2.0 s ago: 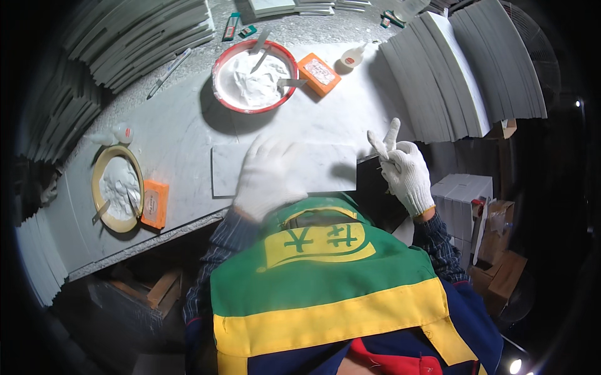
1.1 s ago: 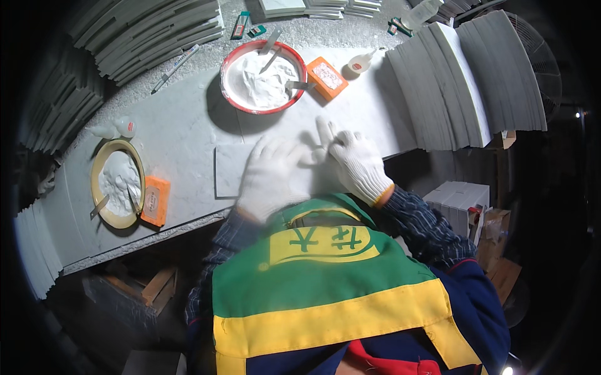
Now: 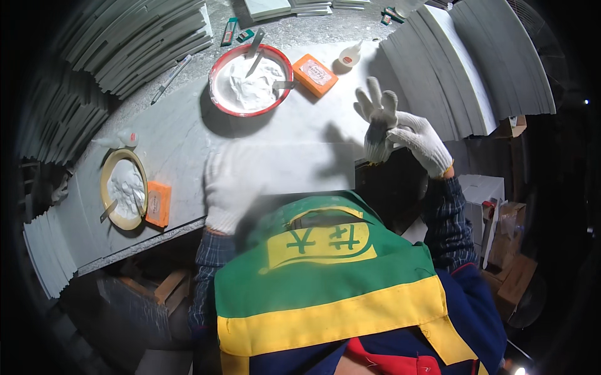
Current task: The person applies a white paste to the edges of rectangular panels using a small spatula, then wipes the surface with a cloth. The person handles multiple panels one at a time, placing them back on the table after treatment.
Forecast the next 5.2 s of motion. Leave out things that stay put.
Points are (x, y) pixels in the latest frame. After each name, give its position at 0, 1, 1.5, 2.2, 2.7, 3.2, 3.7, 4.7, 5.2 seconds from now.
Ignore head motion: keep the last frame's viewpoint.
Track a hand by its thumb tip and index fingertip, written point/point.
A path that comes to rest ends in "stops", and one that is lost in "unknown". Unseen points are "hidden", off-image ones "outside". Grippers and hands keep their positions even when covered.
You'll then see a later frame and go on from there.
loose white work glove used as a wiping cloth: (378, 120) (337, 96) stops
rectangular white marble panel: (282, 169) (264, 170) (283, 170) (369, 143) (466, 64) (460, 63) (467, 66) stops
left hand: (260, 184)/(248, 151) (196, 191)/(188, 175) (194, 191)/(187, 175) (185, 169)/(180, 155) (194, 166)/(191, 154) (193, 167)/(191, 155) (194, 166)/(191, 154) (192, 147)/(191, 135) (201, 151)/(200, 141)
right hand: (389, 133)/(379, 121) (317, 184)/(299, 157) (289, 178)/(272, 159) (366, 164)/(361, 147) (440, 78)/(458, 52) (437, 75)/(455, 50) (416, 67)/(426, 43) (346, 75)/(346, 57) (311, 21)/(314, 1)

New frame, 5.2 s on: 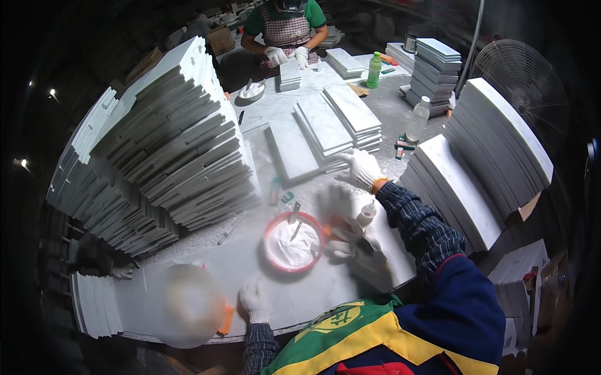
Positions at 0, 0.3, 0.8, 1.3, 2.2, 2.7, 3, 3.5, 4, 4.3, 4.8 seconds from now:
rectangular white marble panel: (324, 122) (324, 122) (321, 117) (340, 128) (298, 301) stops
left hand: (258, 283)/(257, 276) (258, 287)/(256, 281) (261, 289)/(259, 283) (260, 282)/(259, 277) (266, 310)/(276, 300) (266, 305)/(280, 303) (277, 318)/(289, 323) (296, 315)/(291, 286) (299, 314)/(293, 288) (302, 314)/(294, 287) (305, 318)/(295, 286)
right hand: (336, 178)/(336, 156) (323, 149)/(328, 129) (318, 141)/(326, 115) (363, 172)/(370, 138) (368, 300)/(372, 276) (354, 300)/(351, 288) (354, 303)/(351, 291) (355, 309)/(354, 297) (343, 257)/(345, 247) (320, 240)/(325, 234) (331, 239)/(329, 235)

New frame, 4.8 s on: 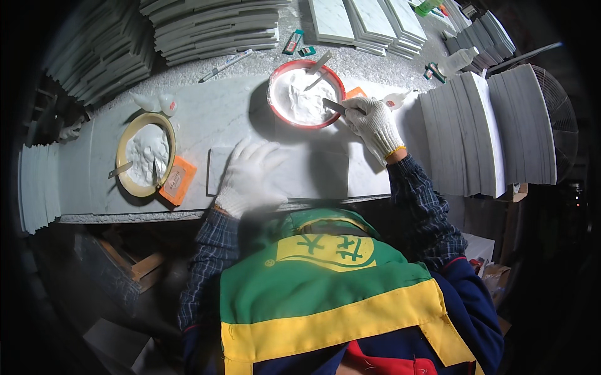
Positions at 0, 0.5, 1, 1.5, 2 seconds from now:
small metal spatula blade: (336, 107) (342, 111) (340, 111) (336, 110) (351, 171)
right hand: (347, 111)/(343, 107) (355, 121)/(350, 114) (353, 118)/(349, 113) (350, 115)/(345, 112) (371, 181)/(363, 175)

